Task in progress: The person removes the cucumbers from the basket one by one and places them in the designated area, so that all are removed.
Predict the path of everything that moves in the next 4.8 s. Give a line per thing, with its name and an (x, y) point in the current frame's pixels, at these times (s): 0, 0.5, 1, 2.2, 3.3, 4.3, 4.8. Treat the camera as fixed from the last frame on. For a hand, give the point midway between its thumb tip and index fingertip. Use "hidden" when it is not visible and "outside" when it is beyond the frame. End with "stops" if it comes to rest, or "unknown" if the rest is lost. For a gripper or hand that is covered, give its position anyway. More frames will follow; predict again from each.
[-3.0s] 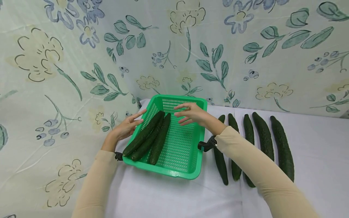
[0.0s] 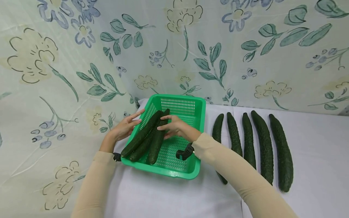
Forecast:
dark green cucumber: (158, 137) (159, 132) (169, 126) (203, 129) (252, 132) (300, 142) (308, 147)
right hand: (162, 124) (162, 118) (172, 110) (206, 111) (253, 115) (301, 123) (307, 127)

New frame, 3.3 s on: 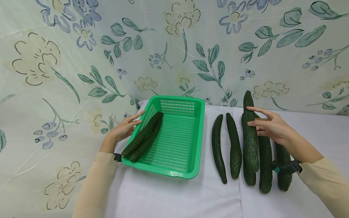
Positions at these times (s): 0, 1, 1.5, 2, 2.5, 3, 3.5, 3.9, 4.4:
dark green cucumber: (250, 132) (297, 140) (305, 146) (305, 151) (305, 153) (302, 154) stops
right hand: (251, 115) (298, 122) (305, 127) (306, 131) (305, 134) (299, 135) (300, 135) (303, 136) (307, 134)

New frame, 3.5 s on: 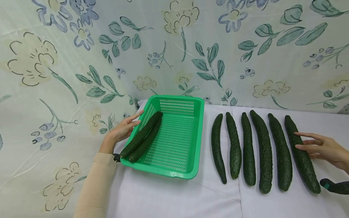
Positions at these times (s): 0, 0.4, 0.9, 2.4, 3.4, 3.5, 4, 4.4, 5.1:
right hand: (300, 135) (304, 135) (308, 134) (222, 104) (175, 108) (172, 108) (159, 113) (154, 118) (150, 120)

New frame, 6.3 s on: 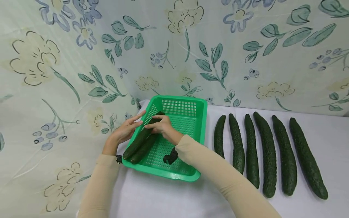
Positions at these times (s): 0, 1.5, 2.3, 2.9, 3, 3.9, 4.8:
dark green cucumber: (143, 135) (145, 129) (153, 118) (168, 118) (172, 118) (199, 118) (231, 126)
right hand: (151, 121) (156, 112) (166, 100) (180, 97) (183, 97) (209, 98) (239, 104)

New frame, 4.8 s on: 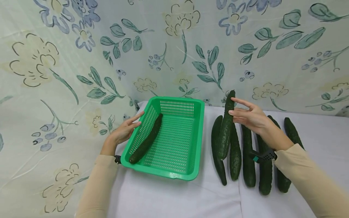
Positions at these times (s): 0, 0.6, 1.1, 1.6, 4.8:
dark green cucumber: (227, 126) (247, 137) (267, 141) (283, 147) (318, 159)
right hand: (234, 104) (250, 114) (271, 119) (286, 124) (315, 135)

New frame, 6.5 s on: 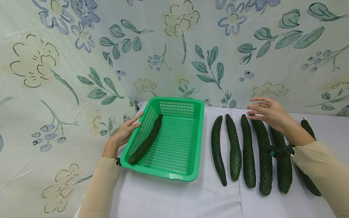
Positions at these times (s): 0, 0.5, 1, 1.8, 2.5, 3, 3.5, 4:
right hand: (255, 103) (221, 98) (191, 101) (167, 117) (156, 126) (154, 129) stops

